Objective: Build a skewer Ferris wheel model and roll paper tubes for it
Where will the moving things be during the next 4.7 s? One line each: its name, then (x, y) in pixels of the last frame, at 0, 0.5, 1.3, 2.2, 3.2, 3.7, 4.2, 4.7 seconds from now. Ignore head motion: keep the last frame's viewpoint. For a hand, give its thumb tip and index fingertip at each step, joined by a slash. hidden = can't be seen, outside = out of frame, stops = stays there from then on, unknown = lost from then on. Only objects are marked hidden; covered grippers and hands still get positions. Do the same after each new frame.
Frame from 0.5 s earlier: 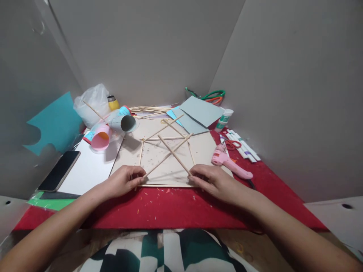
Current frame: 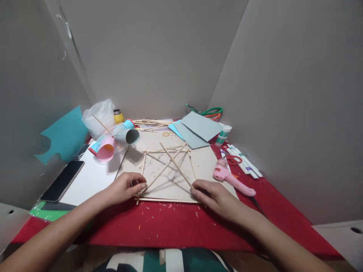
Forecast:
crossed pair of wooden skewers: (172, 159) (170, 157) (172, 154) (172, 158) (170, 155) (170, 155) (173, 150) (174, 150)
crossed pair of wooden skewers: (170, 150) (171, 148) (171, 135) (172, 140) stops
square wooden skewer frame: (168, 175) (168, 175) (168, 175) (172, 174) (172, 171) stops
left hand: (147, 185)/(146, 187) (168, 154)/(170, 143) (169, 142)/(169, 143) (142, 204)/(140, 199) (151, 194)/(148, 195) (153, 192)/(149, 192) (154, 183)/(151, 183) (152, 183)/(152, 187)
right hand: (192, 189)/(200, 199) (191, 188)/(198, 197) (192, 184)/(197, 194) (193, 188)/(196, 196) (193, 185)/(194, 192) (193, 183)/(194, 191) (191, 179)/(193, 187) (191, 180)/(193, 187)

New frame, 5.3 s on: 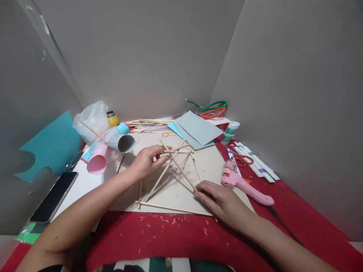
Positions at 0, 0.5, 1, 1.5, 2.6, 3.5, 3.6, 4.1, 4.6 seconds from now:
crossed pair of wooden skewers: (172, 157) (176, 160) (178, 162) (177, 162) (217, 157) stops
crossed pair of wooden skewers: (175, 150) (170, 132) (166, 124) (167, 122) (175, 127) (175, 138) (175, 138) (176, 140) (183, 138)
square wooden skewer frame: (170, 180) (170, 180) (170, 180) (170, 180) (170, 180) (175, 190) (174, 190) (166, 189) (173, 192)
left hand: (167, 156)/(169, 156) (164, 140)/(164, 145) (153, 151)/(154, 153) (153, 149)/(151, 153) (151, 155)/(154, 157) (147, 169)/(144, 156) (146, 170)/(146, 155) (145, 168)/(146, 154) (147, 157)/(149, 157)
right hand: (196, 191)/(200, 201) (198, 193)/(202, 202) (199, 197)/(203, 205) (199, 197)/(204, 206) (174, 164)/(175, 154) (154, 154)/(157, 156) (154, 154)/(157, 156) (154, 156)/(156, 157) (155, 153)/(156, 155)

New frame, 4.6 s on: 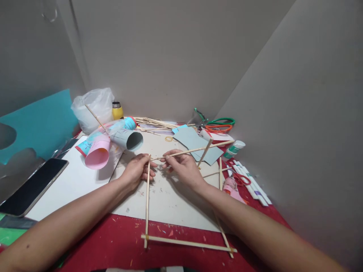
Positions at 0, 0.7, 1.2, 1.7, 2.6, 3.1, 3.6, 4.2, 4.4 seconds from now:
crossed pair of wooden skewers: (207, 147) (203, 175) (201, 191) (202, 198) (204, 208) (204, 210) (202, 211) (201, 212) (201, 213)
pink hot glue gun: (234, 192) (234, 192) (248, 200) (266, 179) (177, 164) (174, 165) stops
left hand: (152, 158)/(153, 158) (150, 159)/(156, 164) (150, 158)/(152, 162) (149, 158)/(152, 161) (154, 165)/(152, 160) stops
right hand: (164, 155)/(164, 158) (250, 210)/(244, 199) (254, 210)/(246, 199) (249, 186)/(233, 178) (175, 173)/(166, 168) (171, 174)/(167, 173) (173, 174)/(169, 175) (171, 174)/(164, 171) (172, 175)/(165, 170)

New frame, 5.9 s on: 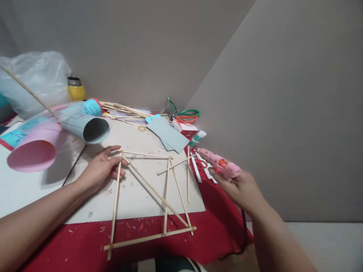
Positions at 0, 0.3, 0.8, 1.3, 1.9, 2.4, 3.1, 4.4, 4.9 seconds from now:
crossed pair of wooden skewers: (166, 204) (165, 204) (166, 208) (167, 198) (172, 193) (173, 179) (176, 175) (165, 144) (159, 137)
square wooden skewer frame: (149, 195) (150, 197) (148, 198) (150, 199) (152, 198) (151, 196) (154, 196) (155, 202) (156, 202)
pink hot glue gun: (220, 164) (206, 179) (205, 170) stops
left hand: (123, 158)/(121, 148) (122, 159)/(121, 149) (121, 161)/(121, 151) (122, 161)/(123, 153) (123, 163)/(123, 153) (121, 165)/(122, 152) (126, 166)/(126, 154) (124, 163)/(123, 168) (124, 160)/(123, 166)
right hand: (209, 168)/(202, 162) (205, 181)/(208, 179) (135, 180)/(134, 177) (131, 174)/(141, 180) (133, 171)/(134, 177) (134, 169)/(129, 168) (131, 170)/(125, 171) (141, 153)/(138, 152) (177, 162)/(173, 155)

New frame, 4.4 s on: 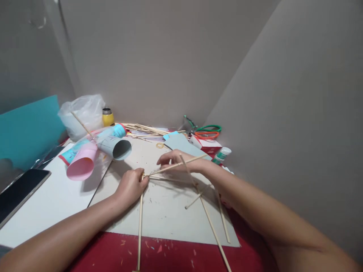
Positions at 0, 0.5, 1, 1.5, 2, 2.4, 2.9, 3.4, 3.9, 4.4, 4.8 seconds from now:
crossed pair of wooden skewers: (184, 162) (178, 154) (178, 152) (177, 150) (174, 147) (170, 140) (171, 143) (171, 145) (172, 146) (177, 142) (178, 144)
square wooden skewer frame: (176, 223) (178, 224) (181, 227) (179, 225) (175, 220) (171, 201) stops
left hand: (145, 178)/(144, 183) (146, 175)/(144, 180) (144, 177)/(144, 182) (143, 177)/(144, 182) (141, 173)/(143, 177) (141, 164)/(142, 167) (142, 164)/(142, 167) (142, 164)/(143, 168) (143, 165)/(143, 170) (143, 164)/(145, 156) (141, 165)/(142, 156)
right hand: (161, 169)/(159, 168) (198, 181)/(195, 174) (197, 183)/(196, 189) (196, 182)/(194, 187) (195, 178)/(194, 184) (192, 168)/(190, 172) stops

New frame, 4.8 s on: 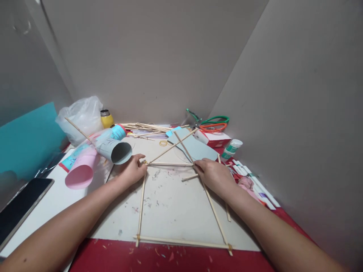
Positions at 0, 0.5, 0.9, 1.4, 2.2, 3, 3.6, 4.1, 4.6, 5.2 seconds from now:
crossed pair of wooden skewers: (220, 162) (220, 162) (220, 162) (220, 162) (220, 162) (220, 162) (220, 167) (232, 160) (251, 177) (206, 167)
crossed pair of wooden skewers: (180, 141) (181, 152) (179, 150) (178, 139) (178, 135) (177, 142) (179, 145) (178, 135) stops
left hand: (143, 167)/(144, 157) (146, 166)/(148, 159) (151, 166)/(151, 160) (153, 161)/(152, 168) (151, 162)/(148, 170) (155, 161)/(153, 168) (155, 162)/(155, 165) (153, 160)/(153, 166) (153, 160)/(154, 164) (155, 161)/(155, 155)
right hand: (195, 165)/(195, 168) (195, 166)/(196, 171) (195, 166)/(196, 170) (196, 165)/(197, 171) (196, 165)/(196, 171) (214, 159)/(208, 163) (218, 181)/(215, 173) (239, 180)/(237, 164) (251, 209)/(235, 202) (195, 192)/(189, 201)

